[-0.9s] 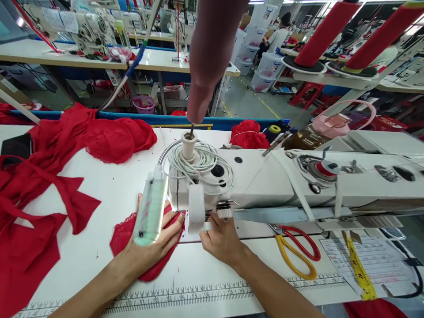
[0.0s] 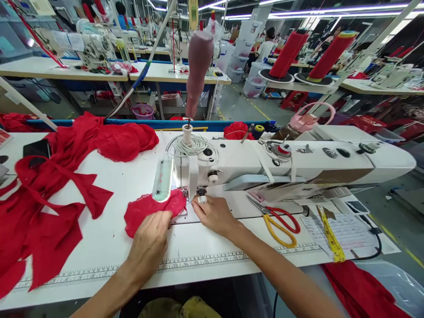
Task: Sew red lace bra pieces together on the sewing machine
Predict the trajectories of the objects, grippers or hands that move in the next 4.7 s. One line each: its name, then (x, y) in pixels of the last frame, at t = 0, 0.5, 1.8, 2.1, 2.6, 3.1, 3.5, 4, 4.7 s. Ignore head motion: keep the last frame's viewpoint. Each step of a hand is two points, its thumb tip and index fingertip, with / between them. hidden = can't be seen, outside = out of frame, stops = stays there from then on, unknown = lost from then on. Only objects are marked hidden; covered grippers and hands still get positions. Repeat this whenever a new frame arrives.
red lace bra cup: (152, 212) (153, 205) (157, 205) (157, 205) (156, 206) (157, 204) (158, 201) (158, 201) (154, 205)
left hand: (159, 224)/(172, 219) (174, 202)/(172, 205) (179, 213)/(184, 216) (178, 212)/(181, 216) (171, 216)/(181, 216) (171, 213)/(183, 212) (169, 218)/(184, 214) (170, 218)/(185, 214) (176, 220)/(186, 213)
right hand: (196, 201)/(198, 207) (197, 217)/(185, 210) (195, 221)/(187, 217) (194, 221)/(188, 218) (194, 221)/(189, 220) (194, 221)/(188, 217) (194, 221)/(188, 217) (194, 223)/(188, 216) (195, 219)/(187, 213)

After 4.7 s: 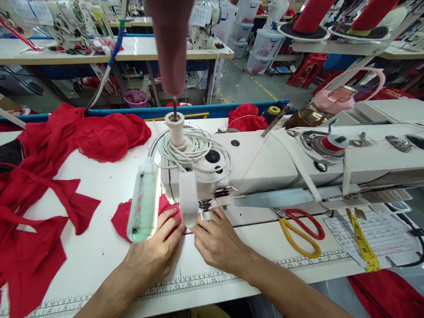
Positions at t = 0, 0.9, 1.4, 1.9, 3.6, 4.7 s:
red lace bra cup: (146, 219) (144, 217) (145, 214) hidden (154, 186) (147, 183)
long red bra band with side panels: (46, 181) (46, 181) (46, 181) (46, 181) (46, 181) outside
left hand: (174, 235)/(186, 225) (171, 223)/(184, 216) (174, 224)/(185, 211) unknown
right hand: (196, 232)/(187, 224) (194, 231)/(183, 220) (195, 228)/(185, 217) (195, 220)/(194, 224) (200, 217)/(190, 215) (189, 240)/(170, 240)

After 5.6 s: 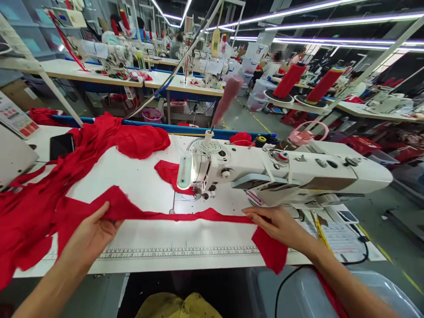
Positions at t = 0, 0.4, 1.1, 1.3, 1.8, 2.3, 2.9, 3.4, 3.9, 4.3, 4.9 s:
long red bra band with side panels: (185, 216) (193, 218) (188, 210) (187, 211) (188, 206) (189, 208) (190, 211) (189, 211) (189, 212) stops
right hand: (246, 214)/(238, 214) (225, 219)/(222, 210) (194, 206)/(195, 207) (195, 206)/(194, 209) (197, 201)/(192, 198) (198, 203)/(196, 205) (202, 209)/(194, 206) (201, 204)/(193, 206) unknown

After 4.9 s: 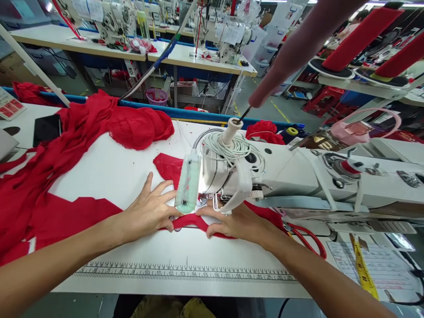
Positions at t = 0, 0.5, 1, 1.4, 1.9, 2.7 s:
left hand: (175, 224)/(179, 217) (171, 239)/(184, 214) (173, 239)/(183, 213) (172, 238)/(183, 215) (169, 231)/(185, 214) (171, 213)/(171, 221)
right hand: (206, 231)/(198, 214) (206, 232)/(198, 216) (207, 232)/(198, 216) (208, 230)/(200, 213) (206, 232)/(197, 214) (206, 216)/(203, 222)

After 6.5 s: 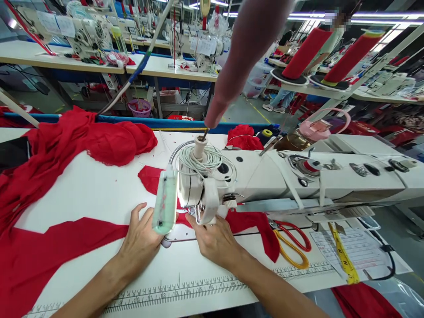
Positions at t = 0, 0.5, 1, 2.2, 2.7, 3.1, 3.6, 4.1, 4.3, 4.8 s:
red lace bra cup: (154, 182) (154, 182) (154, 182) (154, 182) (154, 192) (153, 201) (152, 213) (149, 210) stops
left hand: (154, 225)/(170, 225) (165, 231)/(182, 220) (185, 233)/(188, 218) (182, 231)/(190, 220) unknown
right hand: (202, 226)/(187, 212) (198, 226)/(186, 213) (199, 226)/(187, 213) (194, 225)/(186, 214) (196, 224)/(187, 217) (197, 224)/(188, 218) (195, 224)/(189, 218) (197, 223)/(189, 218) (197, 223)/(190, 221) (200, 224)/(192, 227)

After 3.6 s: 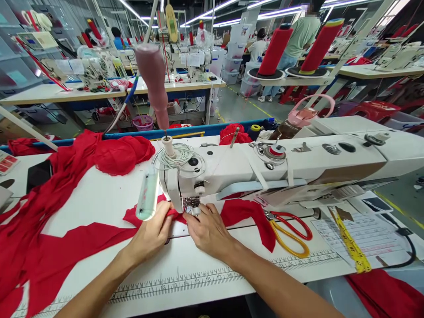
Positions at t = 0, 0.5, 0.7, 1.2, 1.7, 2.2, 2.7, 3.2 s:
left hand: (169, 215)/(175, 214) (168, 219)/(180, 215) (167, 222)/(181, 216) (169, 224)/(180, 223) (172, 221)/(186, 215) (171, 224)/(185, 219) (169, 224)/(182, 217) (166, 219)/(180, 210)
right hand: (190, 220)/(184, 216) (192, 220)/(184, 216) (192, 220)/(185, 218) (195, 221)/(188, 223) (193, 218)/(190, 218) (195, 215)/(192, 216) (196, 217)/(196, 225) (193, 216)/(196, 226)

